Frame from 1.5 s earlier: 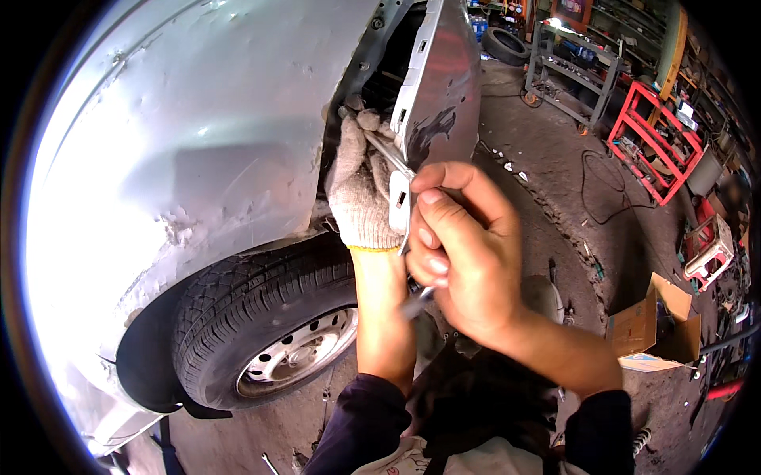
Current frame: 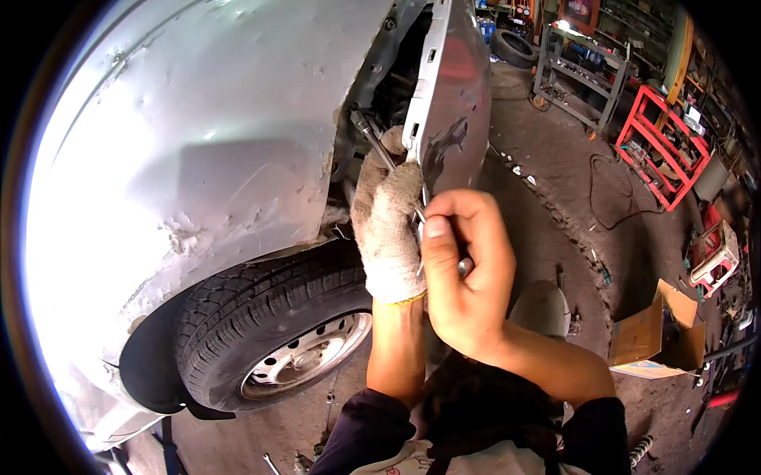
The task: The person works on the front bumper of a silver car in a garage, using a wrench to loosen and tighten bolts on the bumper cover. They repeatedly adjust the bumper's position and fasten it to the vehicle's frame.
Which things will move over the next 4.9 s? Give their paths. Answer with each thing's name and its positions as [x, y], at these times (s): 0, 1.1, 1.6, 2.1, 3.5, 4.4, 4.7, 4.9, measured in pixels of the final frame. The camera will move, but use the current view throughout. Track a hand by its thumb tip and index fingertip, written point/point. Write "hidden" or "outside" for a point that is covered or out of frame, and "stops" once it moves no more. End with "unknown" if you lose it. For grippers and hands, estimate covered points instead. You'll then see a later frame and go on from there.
ratchet wrench with long extension and black grip: [419, 210] [432, 186] [421, 171] [408, 158] [437, 156] [395, 151] [395, 141] [384, 134]
left hand: [405, 167]/[401, 136] [404, 160]/[409, 136] [348, 135]/[374, 110] [341, 126]/[355, 108] [357, 120]/[367, 97] [328, 123]/[342, 102] [342, 122]/[361, 103] [338, 128]/[352, 117]
right hand: [419, 229]/[427, 212] [457, 175]/[449, 176] [445, 177]/[427, 214] [433, 211]/[439, 176] [449, 187]/[439, 187] [442, 196]/[432, 185] [415, 174]/[402, 155] [455, 175]/[436, 137]

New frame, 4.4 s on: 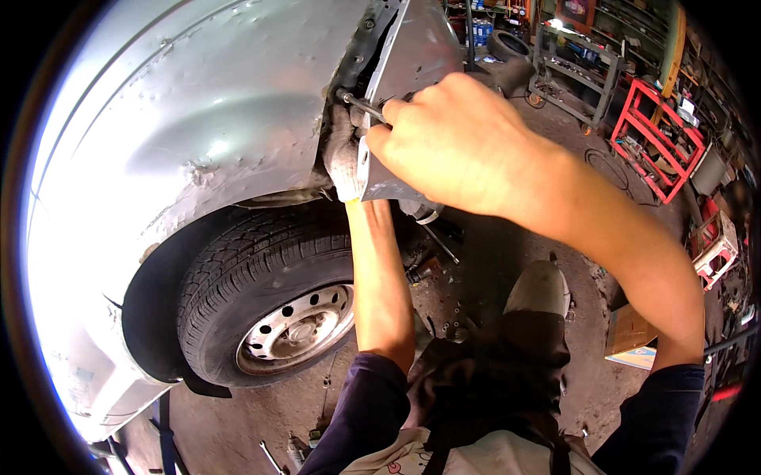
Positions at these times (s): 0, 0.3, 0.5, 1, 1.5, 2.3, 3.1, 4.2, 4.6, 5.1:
ratchet wrench with long extension and black grip: [376, 113] [374, 104] [366, 98] [383, 132] [393, 148] [400, 131] [390, 136] [402, 108] [402, 112] [408, 112]
left hand: [329, 103]/[341, 86] [340, 101]/[356, 86] [337, 107]/[349, 98] [342, 107]/[351, 92] [346, 106]/[352, 96] [360, 98]/[366, 99] [341, 100]/[349, 86] [353, 94]/[363, 85] [344, 88]/[358, 82] [350, 91]/[359, 83]
right hand: [413, 146]/[406, 139] [389, 126]/[380, 115] [421, 127]/[406, 100] [418, 182]/[411, 133] [389, 162]/[375, 156] [416, 145]/[406, 133] [424, 180]/[414, 168] [438, 128]/[447, 121] [406, 126]/[400, 143] [413, 122]/[416, 140]

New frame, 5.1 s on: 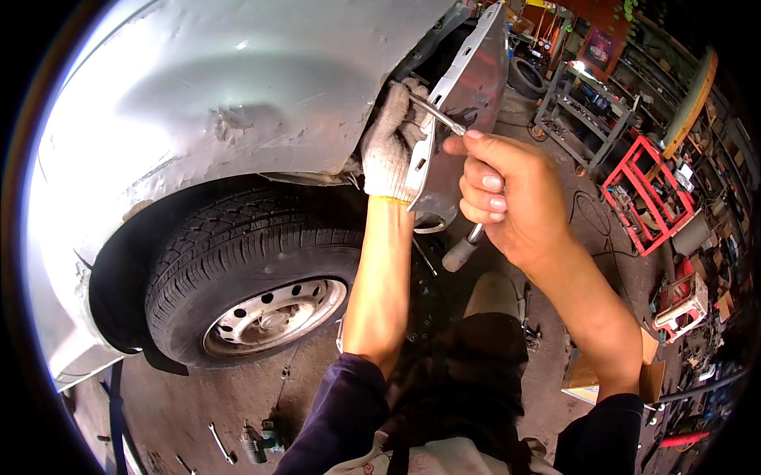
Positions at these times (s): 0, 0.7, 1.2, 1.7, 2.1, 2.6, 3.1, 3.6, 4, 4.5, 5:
ratchet wrench with long extension and black grip: [453, 126] [462, 131] [448, 121] [440, 136] [427, 135] [421, 142] [431, 158] [412, 156] [421, 178] [430, 164] [436, 192]
left hand: [394, 86]/[403, 81] [387, 87]/[401, 82] [397, 87]/[410, 80] [395, 86]/[409, 84] [386, 92]/[405, 91] [380, 98]/[398, 91] [381, 107]/[420, 91] [398, 119]/[404, 106] [394, 109]/[407, 108] [381, 115]/[388, 110] [390, 112]/[394, 104]
right hand: [466, 139]/[461, 157] [465, 144]/[469, 154] [464, 139]/[461, 154] [449, 151]/[441, 169] [444, 178]/[456, 171] [438, 157]/[426, 170] [442, 201]/[441, 182] [416, 208]/[429, 166] [473, 235]/[463, 207] [442, 261]/[454, 202] [512, 162]/[529, 139]

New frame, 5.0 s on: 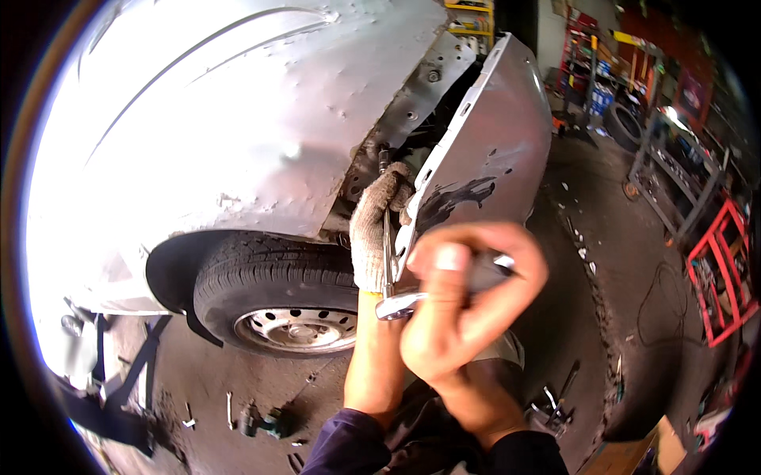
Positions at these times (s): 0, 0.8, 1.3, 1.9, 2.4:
ratchet wrench with long extension and black grip: [388, 273] [403, 267] [412, 261] [378, 240] [384, 248]
left hand: [386, 176]/[399, 166] [381, 167]/[404, 159] [366, 164]/[387, 147] [373, 156]/[403, 146] [369, 157]/[396, 146]
right hand: [440, 261]/[477, 231] [454, 187]/[444, 184] [465, 163]/[451, 169] [321, 277]/[333, 253] [369, 239]/[383, 217]

